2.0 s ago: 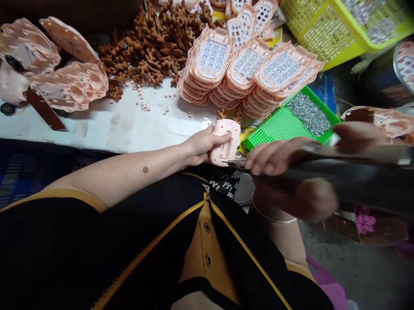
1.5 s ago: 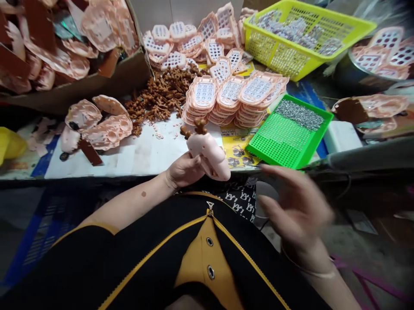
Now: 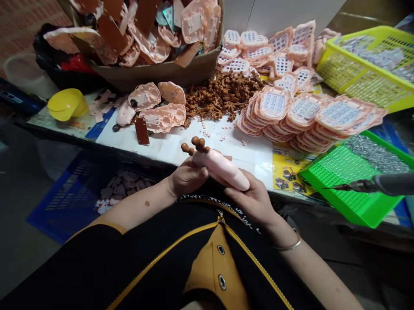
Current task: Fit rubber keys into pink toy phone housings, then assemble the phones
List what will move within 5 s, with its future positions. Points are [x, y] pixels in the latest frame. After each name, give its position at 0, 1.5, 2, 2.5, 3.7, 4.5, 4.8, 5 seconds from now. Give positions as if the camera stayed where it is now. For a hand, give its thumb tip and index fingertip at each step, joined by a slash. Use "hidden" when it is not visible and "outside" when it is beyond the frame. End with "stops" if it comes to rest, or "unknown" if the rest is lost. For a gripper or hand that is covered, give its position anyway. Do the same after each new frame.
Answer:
pink toy phone with brown antlers: [219, 167] [178, 178] hidden hidden hidden hidden hidden hidden
pink phone back housing: [163, 118] [163, 118] [163, 118] [163, 118] [189, 119] [218, 143] [223, 143] [207, 141]
green and brown circuit board with wired speaker: [142, 131] [142, 131] [142, 131] [142, 131] [174, 139] [192, 153] [198, 156] [199, 161]
green circuit board with round speaker: hidden hidden hidden hidden [153, 132] [169, 136] [162, 138] [162, 137]
left hand: [210, 172]/[219, 158] [174, 198]/[182, 180] [174, 197]/[175, 176] [184, 179]/[186, 167] [163, 148]/[162, 140] [175, 146]/[177, 132] [178, 144]/[177, 124] [198, 134]/[213, 125]
right hand: [223, 190]/[219, 171] [218, 196]/[214, 183] unknown

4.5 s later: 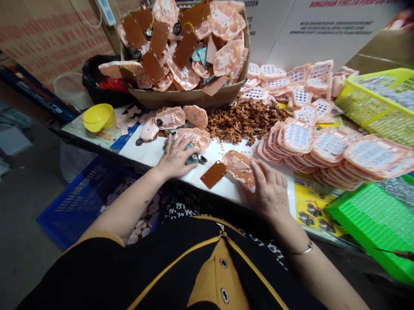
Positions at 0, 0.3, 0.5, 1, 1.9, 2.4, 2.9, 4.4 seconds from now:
pink phone back housing: [241, 168] [247, 169] [234, 168] [237, 155] [239, 159] [248, 152] [235, 151] [251, 199]
green and brown circuit board with wired speaker: [213, 175] [220, 180] [224, 188] [233, 195] [237, 187] [243, 200] [229, 200] hidden
left hand: [195, 165]/[198, 151] [201, 165]/[200, 145] [236, 167]/[240, 152] [226, 142]/[243, 160] [236, 172]/[240, 159] [240, 168]/[249, 149] [226, 166]/[241, 144] [254, 219]/[270, 180]
right hand: [243, 179]/[253, 159] [253, 182]/[261, 160] [255, 177]/[240, 161] [256, 167]/[260, 141] [259, 185]/[255, 177] [262, 186]/[228, 191] [235, 225]/[224, 198] [274, 202]/[289, 189]

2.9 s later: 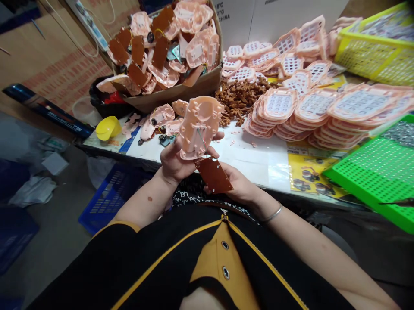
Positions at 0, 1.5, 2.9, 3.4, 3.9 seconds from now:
pink phone back housing: [199, 127] [220, 165] [220, 171] [219, 177] [207, 161]
green and brown circuit board with wired speaker: [214, 176] hidden hidden [230, 196] [223, 179]
left hand: [179, 136]/[207, 122] [212, 176]/[235, 147] [215, 182]/[234, 156] [227, 178]/[233, 171] [216, 149]/[217, 149]
right hand: [210, 189]/[205, 172] [234, 162]/[229, 143] [231, 160]/[226, 155] [219, 169]/[225, 164] [221, 180]/[220, 157]

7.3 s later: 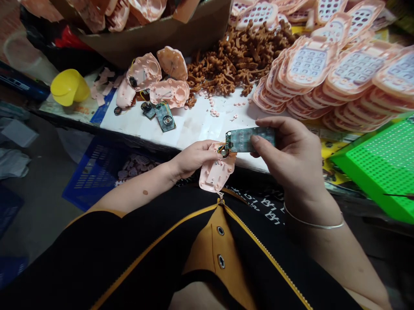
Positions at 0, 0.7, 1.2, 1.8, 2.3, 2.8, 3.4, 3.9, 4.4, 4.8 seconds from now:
pink phone back housing: [217, 168] [217, 166] [218, 162] [218, 154] [216, 152] [215, 153] [213, 156] [212, 156] [220, 151] [224, 148]
green and brown circuit board with wired speaker: [250, 139] [245, 144] [234, 152] [221, 157] [219, 155] [218, 155] [213, 156] [212, 158] [220, 148] [224, 145]
left hand: [227, 159]/[229, 156] [223, 158]/[227, 153] [224, 151]/[230, 142] [221, 144]/[226, 134] [218, 143]/[222, 131] [218, 146]/[222, 133] [218, 149]/[221, 138] [219, 155]/[226, 138] [229, 161]/[237, 132] [232, 160]/[240, 131]
right hand: [250, 139]/[253, 124] [244, 163]/[249, 129] [243, 161]/[241, 152] [230, 170]/[219, 162] [226, 169]/[216, 161] [225, 170]/[218, 162] [210, 178]/[212, 164] [206, 176]/[212, 138] [211, 169]/[221, 131] [212, 167]/[225, 130]

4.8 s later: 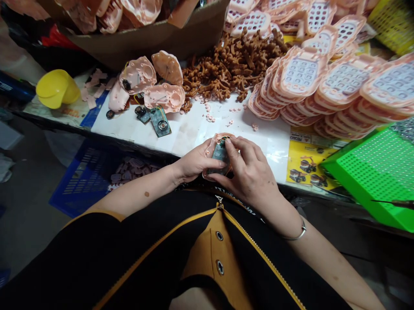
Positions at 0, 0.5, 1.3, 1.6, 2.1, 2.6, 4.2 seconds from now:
dark electric screwdriver: [402, 204] [402, 204] [402, 204] [402, 204] [402, 204] hidden outside
pink phone back housing: [220, 156] [220, 155] [220, 154] [221, 154] [227, 154] [328, 179] [310, 163]
green and brown circuit board with wired speaker: [221, 152] [220, 156] [220, 155] [221, 155] [226, 155] [329, 180] [311, 164]
left hand: [229, 168]/[236, 139] [234, 156]/[234, 139] [234, 155]/[233, 146] [235, 156]/[233, 142] [244, 156]/[238, 142] [357, 195]/[353, 181] [338, 168]/[329, 153]
right hand: [209, 175]/[221, 138] [221, 168]/[226, 133] [218, 164]/[224, 133] [219, 166]/[223, 133] [223, 164]/[231, 131] unknown

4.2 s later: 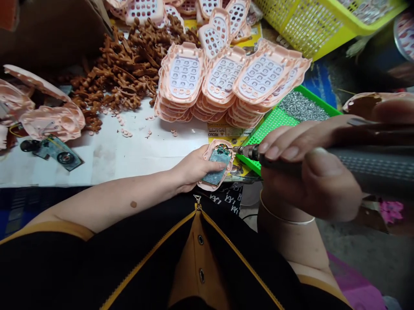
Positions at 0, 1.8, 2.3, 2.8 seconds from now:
dark electric screwdriver: [349, 165] hidden [412, 116] [373, 204]
left hand: [231, 167]/[229, 150] [228, 164]/[227, 153] [229, 163]/[228, 152] [226, 159]/[224, 148]

